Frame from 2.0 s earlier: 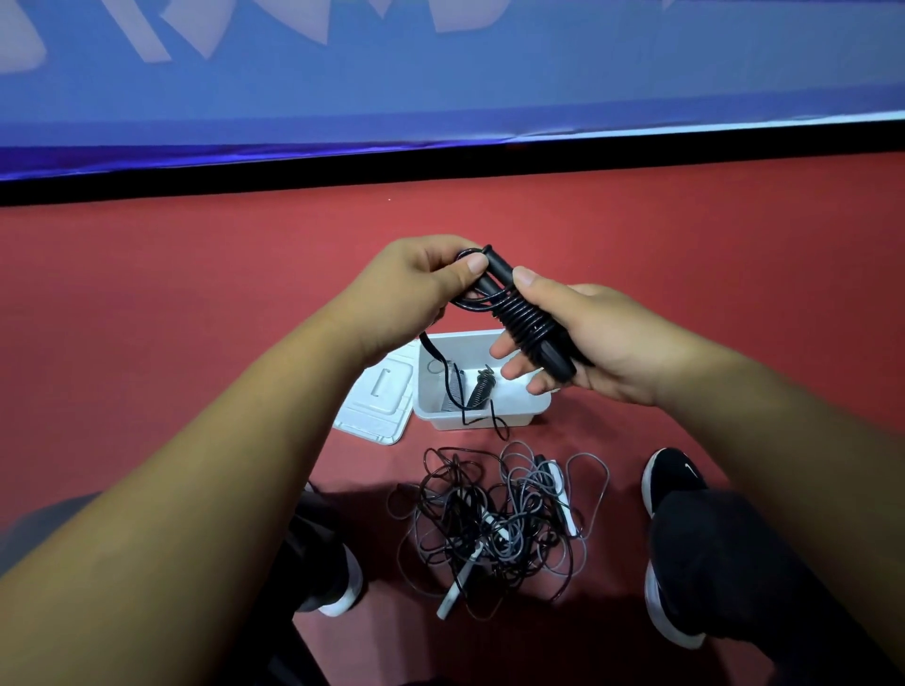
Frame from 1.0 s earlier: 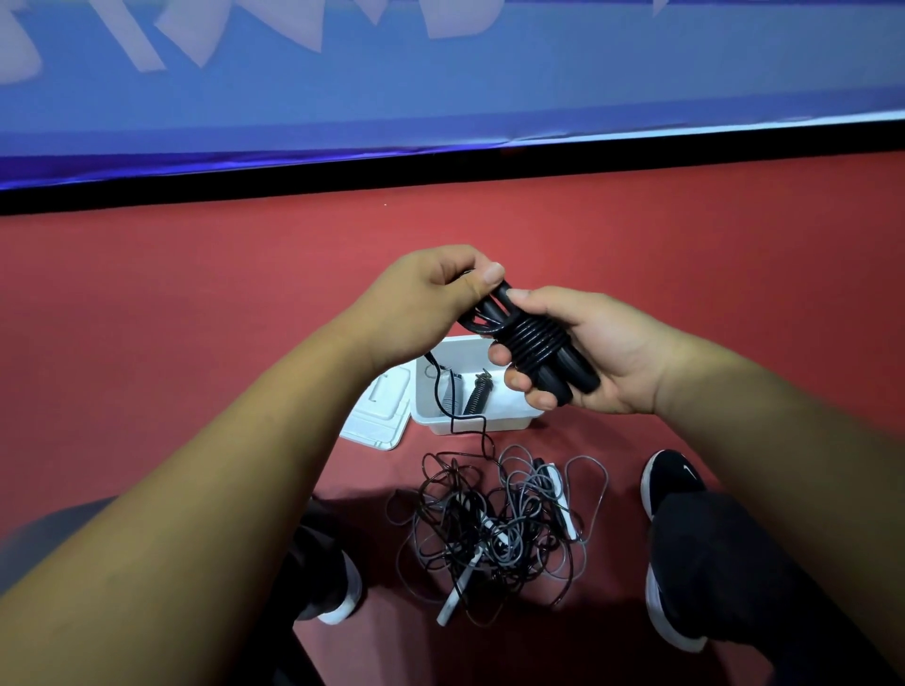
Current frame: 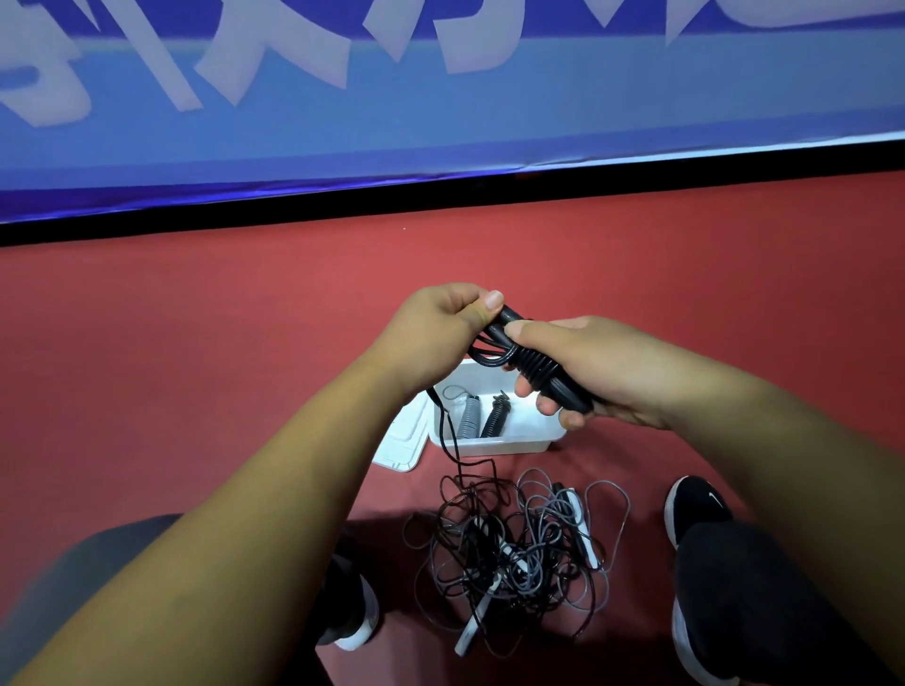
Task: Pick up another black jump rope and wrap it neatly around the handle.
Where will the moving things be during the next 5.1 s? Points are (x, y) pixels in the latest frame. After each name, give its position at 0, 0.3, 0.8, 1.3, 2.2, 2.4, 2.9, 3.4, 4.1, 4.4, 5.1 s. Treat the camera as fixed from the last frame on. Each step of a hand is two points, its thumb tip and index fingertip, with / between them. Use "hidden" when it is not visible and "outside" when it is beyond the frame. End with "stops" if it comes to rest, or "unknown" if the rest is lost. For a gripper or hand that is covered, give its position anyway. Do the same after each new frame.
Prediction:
black jump rope: (536, 364) (543, 362) (558, 329) (568, 314) (561, 386) (566, 412) (560, 420) (563, 369) (563, 349) (572, 334) (573, 366)
left hand: (496, 296)/(506, 327) (505, 294)/(510, 324) (499, 302)/(505, 342) (488, 321)/(502, 329) (505, 365)/(506, 366) (502, 361)/(517, 358) (513, 367)/(529, 360) (503, 386)/(510, 363) (515, 341)/(521, 358) (518, 363)/(516, 358) (488, 376)/(501, 386)
right hand: (508, 326)/(504, 354) (512, 326)/(504, 352) (538, 296)/(535, 331) (548, 274)/(534, 317) (530, 368)/(500, 420) (527, 407)/(558, 474) (519, 424)/(529, 431) (532, 373)/(542, 374) (543, 305)/(536, 333) (551, 289)/(544, 327) (538, 332)/(532, 388)

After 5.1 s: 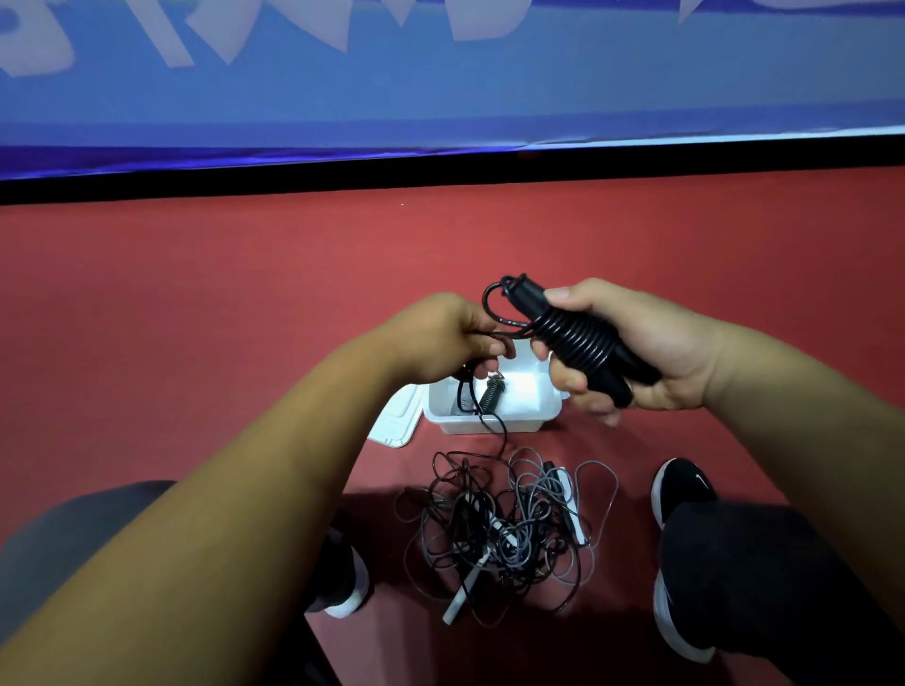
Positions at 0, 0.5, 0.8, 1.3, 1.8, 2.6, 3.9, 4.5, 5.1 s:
black jump rope: (577, 338) (556, 415) (560, 374) (556, 345) (578, 317) (551, 359) (589, 328) (575, 330) (570, 338)
left hand: (489, 348)/(502, 359) (506, 333)/(521, 327) (499, 328)/(522, 314) (490, 335)/(498, 345) (518, 286)/(527, 317) (504, 304)/(532, 304) (524, 315)/(541, 336) (521, 322)/(525, 350) (512, 328)/(513, 352)
right hand: (545, 300)/(536, 358) (514, 395)/(519, 418) (528, 342)/(527, 363) (541, 298)/(535, 330) (563, 257)/(544, 307) (527, 299)/(512, 359) (561, 275)/(547, 322) (551, 277)/(537, 319) (544, 283)/(527, 339)

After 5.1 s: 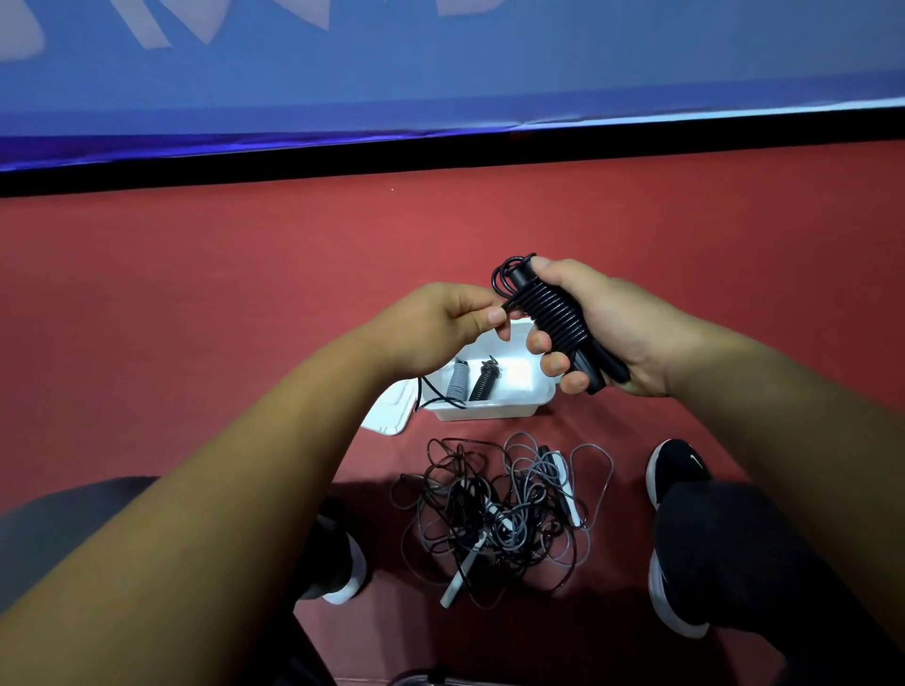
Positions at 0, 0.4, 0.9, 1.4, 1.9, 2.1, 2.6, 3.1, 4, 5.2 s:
black jump rope: (559, 318) (562, 313) (552, 386) (547, 374) (569, 347) (558, 343) (546, 326) (561, 319) (549, 377) (530, 397)
left hand: (500, 310)/(502, 334) (496, 313)/(508, 336) (501, 327)/(520, 331) (512, 291)/(529, 286) (500, 307)/(518, 308) (490, 325)/(497, 328) (453, 313)/(477, 314) (504, 283)/(518, 310) (479, 334)/(489, 338) (501, 317)/(517, 310)
right hand: (530, 262)/(515, 321) (535, 260)/(519, 315) (501, 343)/(487, 426) (494, 333)/(495, 363) (528, 311)/(541, 334) (529, 286)/(527, 326) (523, 262)/(505, 312) (531, 253)/(517, 314) (498, 327)/(469, 412) (475, 351)/(490, 398)

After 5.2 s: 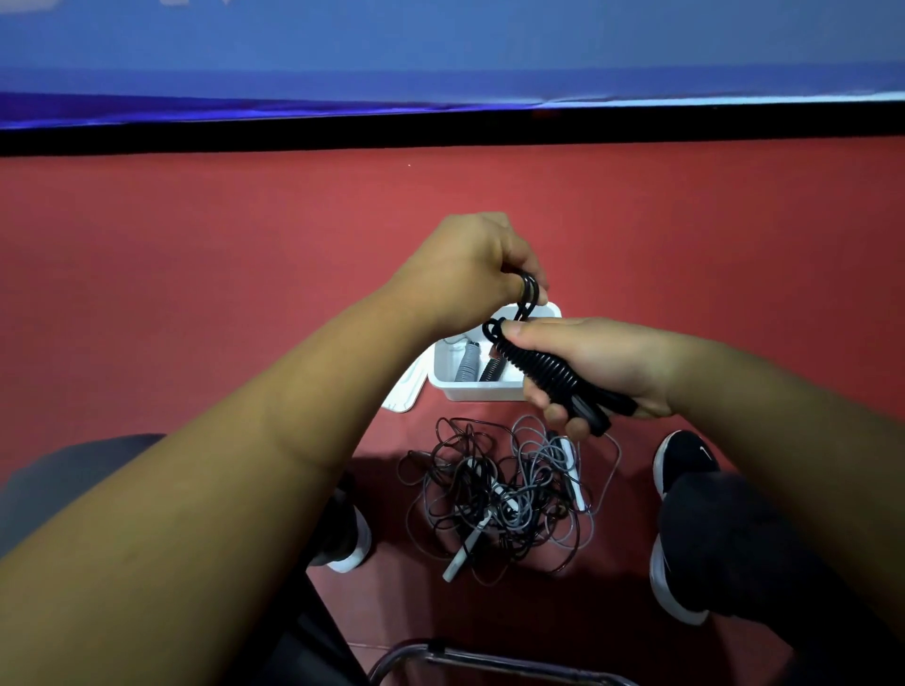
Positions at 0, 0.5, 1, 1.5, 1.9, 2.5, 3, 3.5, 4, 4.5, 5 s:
black jump rope: (554, 375) (574, 345) (571, 330) (588, 317) (578, 340) (575, 378) (567, 382) (576, 357) (580, 329) (568, 323) (562, 331)
left hand: (528, 292)/(545, 286) (496, 303)/(517, 292) (526, 303)/(500, 303) (520, 285)/(515, 296) (504, 344)/(494, 337) (506, 316)/(528, 311) (540, 294)/(549, 289) (532, 291)/(559, 278) (532, 312)/(529, 291) (514, 260)/(510, 259) (485, 306)/(505, 279)
right hand: (500, 325)/(513, 374) (536, 297)/(531, 317) (545, 252)/(531, 307) (557, 231)/(546, 298) (537, 273)/(526, 329) (513, 324)/(471, 407) (493, 342)/(501, 364) (520, 349)/(530, 339) (560, 247)/(539, 303) (562, 258)/(541, 281) (554, 274)/(545, 277)

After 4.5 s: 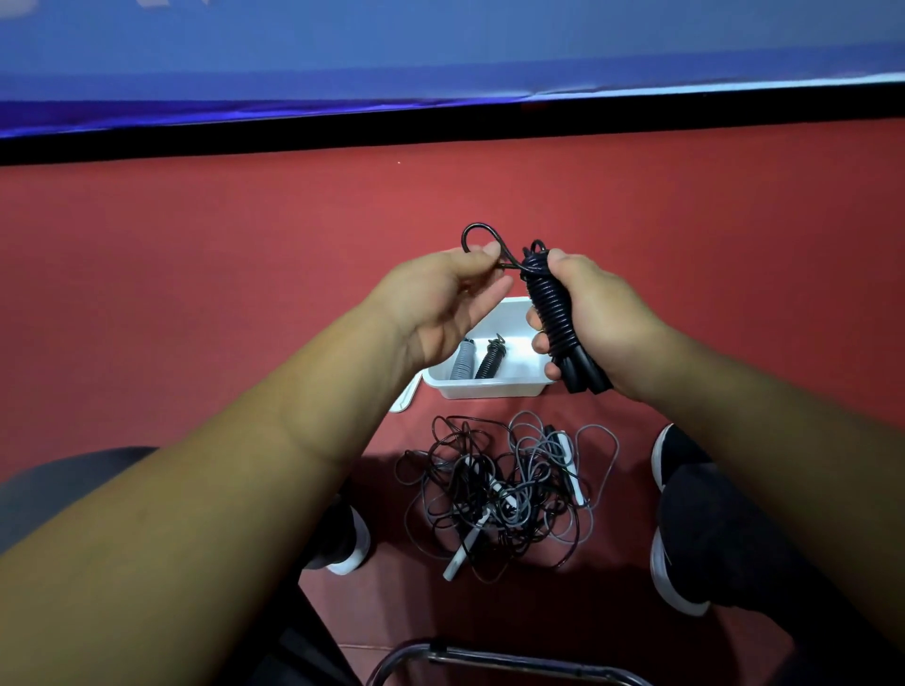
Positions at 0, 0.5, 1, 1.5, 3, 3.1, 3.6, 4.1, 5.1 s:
black jump rope: (557, 318) (551, 327) (558, 321) (544, 327) (548, 311) (544, 309) (542, 304) (541, 310) (535, 318)
left hand: (500, 256)/(497, 255) (473, 303)/(493, 275) (491, 271)/(492, 269) (467, 263)/(478, 247) (499, 267)/(519, 252) (491, 268)/(511, 251) (485, 253)/(506, 243) (485, 268)/(505, 256) (472, 275)/(492, 265)
right hand: (549, 252)/(529, 276) (542, 269)/(533, 272) (557, 260)/(559, 270) (537, 271)/(528, 284) (546, 242)/(526, 257) (541, 240)/(528, 241) (540, 233)/(527, 230) (531, 244)/(517, 238) (522, 251)/(511, 251)

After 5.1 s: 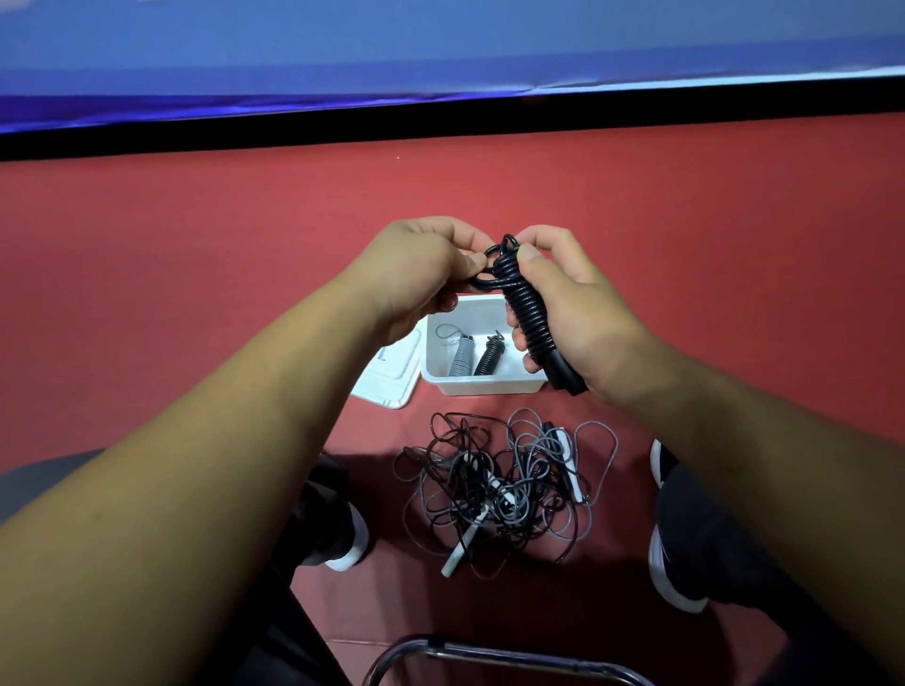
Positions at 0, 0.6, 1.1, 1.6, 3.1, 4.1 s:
black jump rope: (532, 314) (536, 316) (532, 323) (527, 286) (515, 275) (529, 260)
left hand: (469, 271)/(488, 260) (481, 270)/(484, 262) (485, 278)/(487, 267) (487, 244)/(494, 249) (429, 226)/(444, 215) (474, 212)/(493, 234)
right hand: (518, 246)/(507, 246) (520, 251)/(502, 247) (513, 263)/(512, 253) (500, 277)/(520, 246) (472, 300)/(507, 278) (511, 241)/(516, 257)

